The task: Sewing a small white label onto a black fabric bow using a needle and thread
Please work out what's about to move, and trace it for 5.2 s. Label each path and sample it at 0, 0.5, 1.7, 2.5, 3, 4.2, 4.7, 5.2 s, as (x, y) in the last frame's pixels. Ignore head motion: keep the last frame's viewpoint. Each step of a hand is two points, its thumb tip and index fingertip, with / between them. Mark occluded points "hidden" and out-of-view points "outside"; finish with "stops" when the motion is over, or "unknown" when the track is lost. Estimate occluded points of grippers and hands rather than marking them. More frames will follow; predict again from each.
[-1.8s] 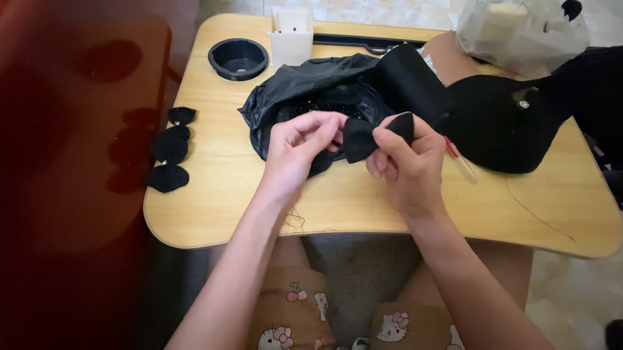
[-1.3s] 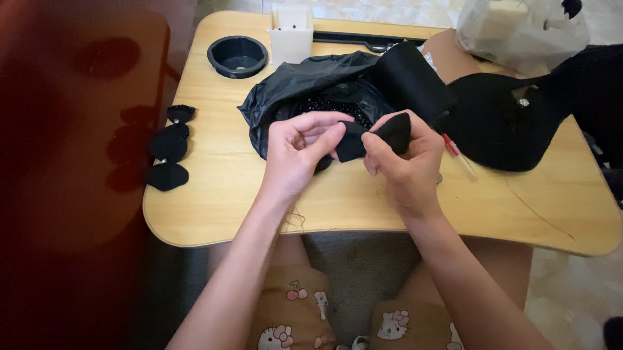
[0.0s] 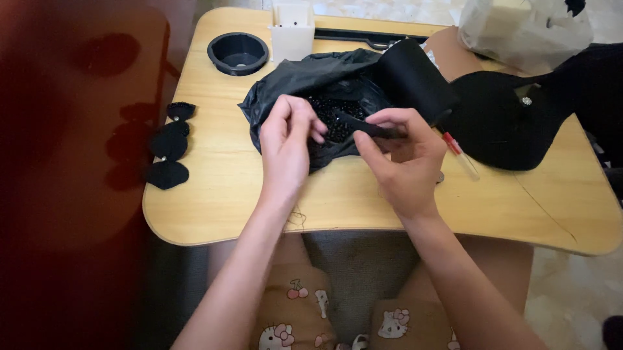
black bow with round rhinestone: (372, 127) (370, 137) (394, 125) (373, 137) (375, 137) (399, 138) (378, 142) (368, 146)
left hand: (305, 102)/(313, 119) (352, 124)/(350, 124) (325, 127)/(326, 99) (350, 128)/(356, 121) (353, 136)/(346, 136) (361, 152)/(355, 161) (364, 146)/(360, 130) (346, 131)/(344, 123)
right hand: (357, 132)/(368, 120) (350, 139)/(357, 127) (375, 124)/(386, 114) (367, 138)/(373, 131) (374, 134)/(387, 132) (409, 124)/(409, 136) (377, 131)/(383, 141) (370, 138)/(371, 144)

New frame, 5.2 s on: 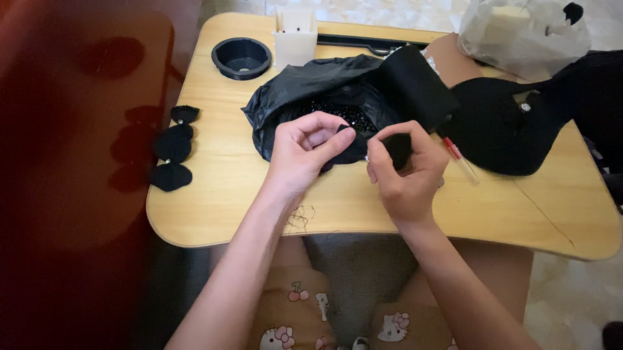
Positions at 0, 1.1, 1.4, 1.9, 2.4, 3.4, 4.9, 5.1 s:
black bow with round rhinestone: (370, 149) (368, 151) (367, 153) (371, 155) (361, 154) (352, 146) (364, 143) (363, 143)
left hand: (349, 134)/(346, 126) (358, 145)/(352, 121) (349, 133)/(340, 107) (348, 127)/(351, 109) (348, 126)/(347, 122) (335, 117)/(333, 111) (343, 121)/(345, 124) (338, 116)/(345, 125)
right hand: (372, 141)/(373, 147) (371, 143)/(372, 147) (373, 142)/(373, 147) (379, 138)/(375, 144) (376, 139)/(374, 146) (363, 132)/(354, 146) (388, 121)/(371, 150) (388, 121)/(370, 149)

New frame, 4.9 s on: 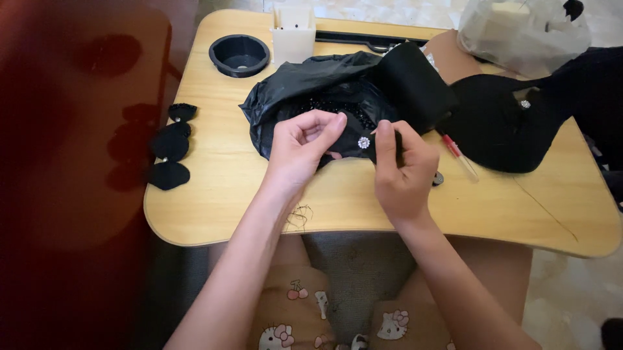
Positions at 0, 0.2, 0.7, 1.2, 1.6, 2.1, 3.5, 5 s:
black bow with round rhinestone: (363, 142) (363, 142) (360, 143) (371, 141) (376, 141) (398, 133) (368, 135) (203, 109)
left hand: (342, 120)/(345, 123) (337, 115)/(344, 124) (331, 116)/(341, 129) (331, 105)/(352, 130) (349, 123)/(350, 157) (333, 111)/(336, 147) (343, 116)/(354, 142) (171, 122)/(170, 123)
right hand: (388, 120)/(370, 149) (388, 120)/(369, 148) (387, 123)/(369, 145) (401, 122)/(379, 150) (405, 121)/(377, 150) (429, 114)/(400, 144) (445, 116)/(405, 147) (345, 148)/(347, 162)

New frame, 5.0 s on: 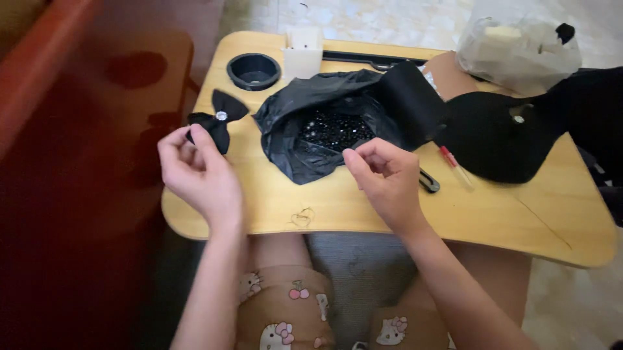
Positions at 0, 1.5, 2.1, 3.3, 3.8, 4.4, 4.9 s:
black bow with round rhinestone: (220, 118) (218, 153) stops
black bow with white square band: hidden hidden (318, 97) (316, 121) (312, 121) (293, 117) (315, 117)
left hand: (192, 128)/(191, 129) (330, 102)/(345, 95) (301, 110)/(293, 103) (322, 115)/(314, 119) (314, 113)/(309, 118) (299, 112)/(294, 118) (305, 109)/(311, 116)
right hand: (345, 154)/(346, 167) (342, 164)/(345, 172) (348, 129)/(349, 132) (332, 113)/(332, 115) (329, 113)/(330, 118) (356, 114)/(350, 116) (334, 112)/(335, 95)

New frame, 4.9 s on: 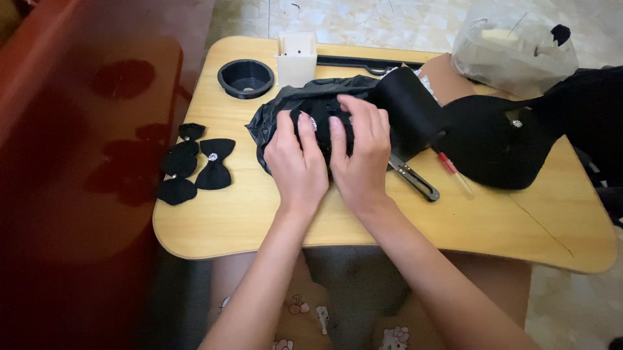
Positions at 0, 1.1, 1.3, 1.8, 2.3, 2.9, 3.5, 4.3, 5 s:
black bow with white square band: (313, 123) (325, 125) (326, 123) (321, 127) (322, 125) (321, 124) (321, 119) (322, 114) (323, 129)
black-handled thread snips: (413, 178) (366, 142) (334, 137) (338, 130) (338, 129) (336, 130) (333, 126) (338, 119) (343, 114)
left hand: (303, 115)/(309, 122) (312, 121)/(321, 117) (312, 124)/(325, 116) (309, 118)/(326, 126) (310, 119)/(323, 137) (310, 120)/(325, 131) (312, 118)/(323, 137) (318, 119)/(319, 144) (307, 125)/(313, 128)
right hand: (333, 118)/(334, 100) (378, 145)/(373, 150) (340, 129)/(345, 140) (332, 132)/(345, 131) (332, 131)/(344, 129) (332, 133)/(343, 131) (330, 131)/(340, 131) (322, 124)/(335, 134) (343, 122)/(356, 124)

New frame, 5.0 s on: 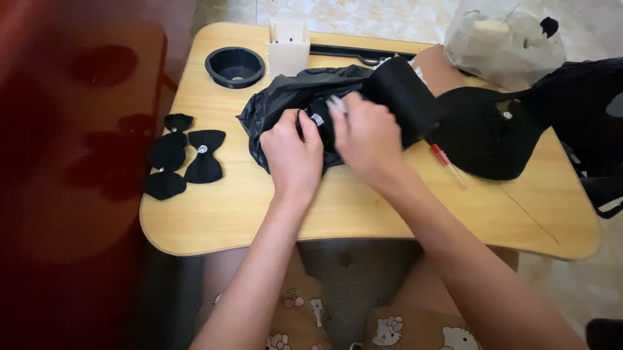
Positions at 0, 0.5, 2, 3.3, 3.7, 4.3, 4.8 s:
black bow with white square band: (317, 120) (319, 117) (362, 117) (360, 118) (356, 118) (355, 123) (362, 122)
black-handled thread snips: (337, 105) (394, 155) (415, 181) stops
left hand: (301, 115)/(307, 119) (301, 108)/(306, 108) (318, 114)/(315, 113) (342, 127)/(337, 123) (332, 116)/(332, 114) (326, 121)/(326, 125) (326, 118)/(334, 114)
right hand: (337, 114)/(349, 115) (383, 153)/(395, 153) (382, 106)/(372, 110) (380, 102)/(365, 109) (377, 103)/(364, 109) (375, 105)/(360, 112) (383, 106)/(368, 111)

